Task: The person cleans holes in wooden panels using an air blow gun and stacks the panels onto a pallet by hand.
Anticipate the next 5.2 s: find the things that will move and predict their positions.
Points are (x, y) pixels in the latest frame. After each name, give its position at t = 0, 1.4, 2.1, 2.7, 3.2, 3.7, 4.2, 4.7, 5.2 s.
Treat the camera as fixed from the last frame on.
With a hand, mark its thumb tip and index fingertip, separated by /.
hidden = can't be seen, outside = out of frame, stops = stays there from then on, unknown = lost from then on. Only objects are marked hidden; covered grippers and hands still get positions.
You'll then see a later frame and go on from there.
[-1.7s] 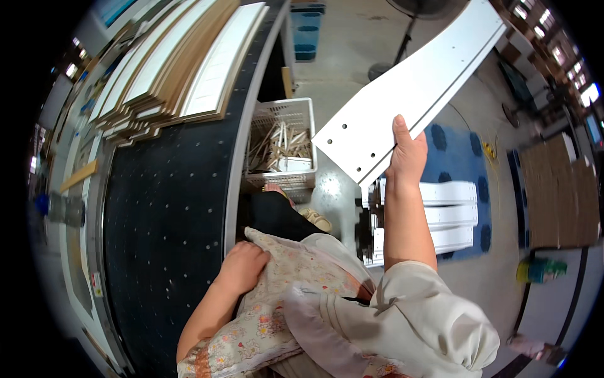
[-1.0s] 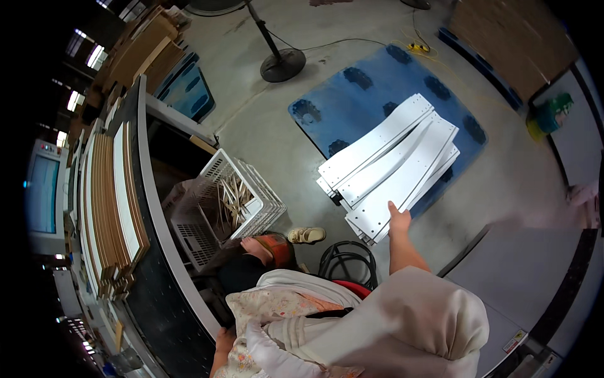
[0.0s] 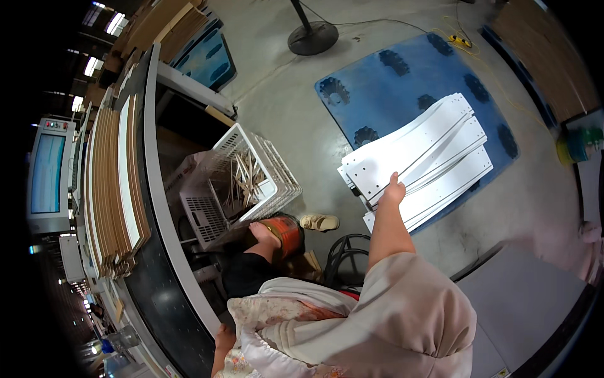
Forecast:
white curved panel with drilled holes: (411, 145) (403, 162) (407, 162) (408, 169) hidden hidden hidden hidden hidden
white rectangular grooved panel: (127, 175) (127, 175) (127, 175) (127, 175) (127, 175) (126, 177) (129, 180) (150, 268) (184, 308)
left hand: (232, 333)/(231, 332) (238, 336)/(233, 324) (244, 357)/(242, 345) (235, 329)/(234, 321) (230, 333)/(210, 322) (231, 332)/(211, 320) (228, 331)/(208, 321) (203, 338)/(197, 336) (234, 344)/(203, 338)
right hand: (395, 170)/(392, 177) (356, 210)/(363, 209) (356, 195)/(362, 192) (301, 251)/(302, 251) (133, 242)/(123, 233) (149, 235)/(137, 208) (157, 232)/(145, 220) (207, 327)/(192, 325) (209, 346)/(200, 347)

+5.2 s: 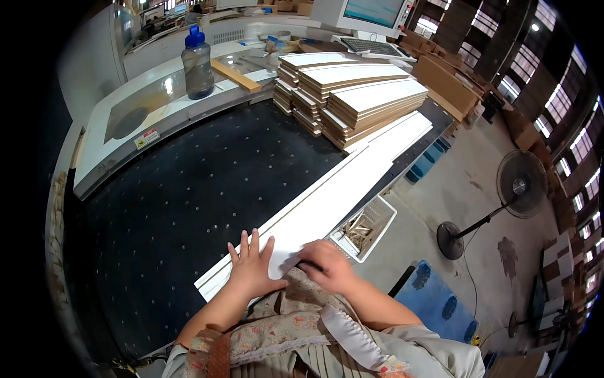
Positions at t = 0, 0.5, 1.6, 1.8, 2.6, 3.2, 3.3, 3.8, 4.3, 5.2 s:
white rectangular grooved panel: (307, 215) (250, 233) (209, 249) (201, 245) (182, 227) (182, 224) (182, 224) (183, 227) (183, 228) (179, 232)
left hand: (282, 282)/(267, 237) (199, 309)/(184, 258) (202, 283)/(194, 241) (197, 277)/(189, 240) (262, 254)/(254, 257) stops
right hand: (304, 268)/(300, 258) (313, 263)/(311, 256) (222, 246)/(213, 246) (211, 239)/(201, 239) (186, 229)/(179, 233) (185, 232)/(178, 235) (185, 232)/(179, 236) (187, 231)/(180, 236) stops

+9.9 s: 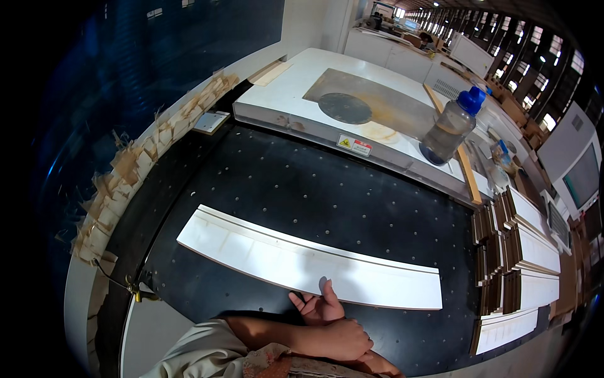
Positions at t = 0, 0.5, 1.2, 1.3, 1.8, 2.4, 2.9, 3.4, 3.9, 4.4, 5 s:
white rectangular grooved panel: (308, 267) (307, 267) (301, 259) (298, 256) (317, 254) (310, 252) (297, 254) (296, 260) (329, 253) (398, 305) (445, 289)
left hand: (363, 351)/(356, 348) (362, 351)/(355, 348) (368, 357)/(357, 348) (367, 354)/(357, 348) (323, 341)/(330, 336) (225, 322)/(228, 309) (225, 322)/(228, 310) (225, 322)/(229, 310) (225, 307)/(227, 296) (209, 169)/(193, 156) (213, 138)/(203, 128)
right hand: (330, 280)/(314, 272) (332, 280)/(315, 271) (330, 281)/(314, 267) (330, 282)/(316, 265) (341, 276)/(327, 262) (339, 277)/(324, 263) (337, 280)/(322, 265) (339, 280)/(321, 264) (368, 280)/(357, 262) (421, 351)/(434, 337) (461, 356)/(461, 347)

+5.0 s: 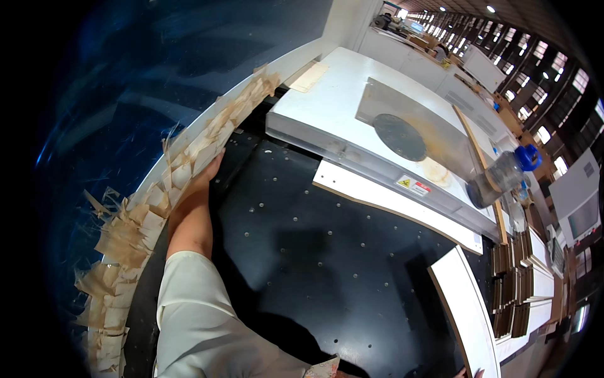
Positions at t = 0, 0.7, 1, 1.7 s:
white rectangular grooved panel: (469, 317) (453, 315) (458, 320) (468, 332)
white curved panel with drilled holes: (401, 203) (412, 207) (412, 212) (391, 253)
thin brown wooden strip: hidden (379, 294) (406, 315) (412, 311)
left hand: (226, 150)/(212, 136) (332, 201)/(322, 174) (329, 203)/(322, 179) (302, 261)/(288, 239)

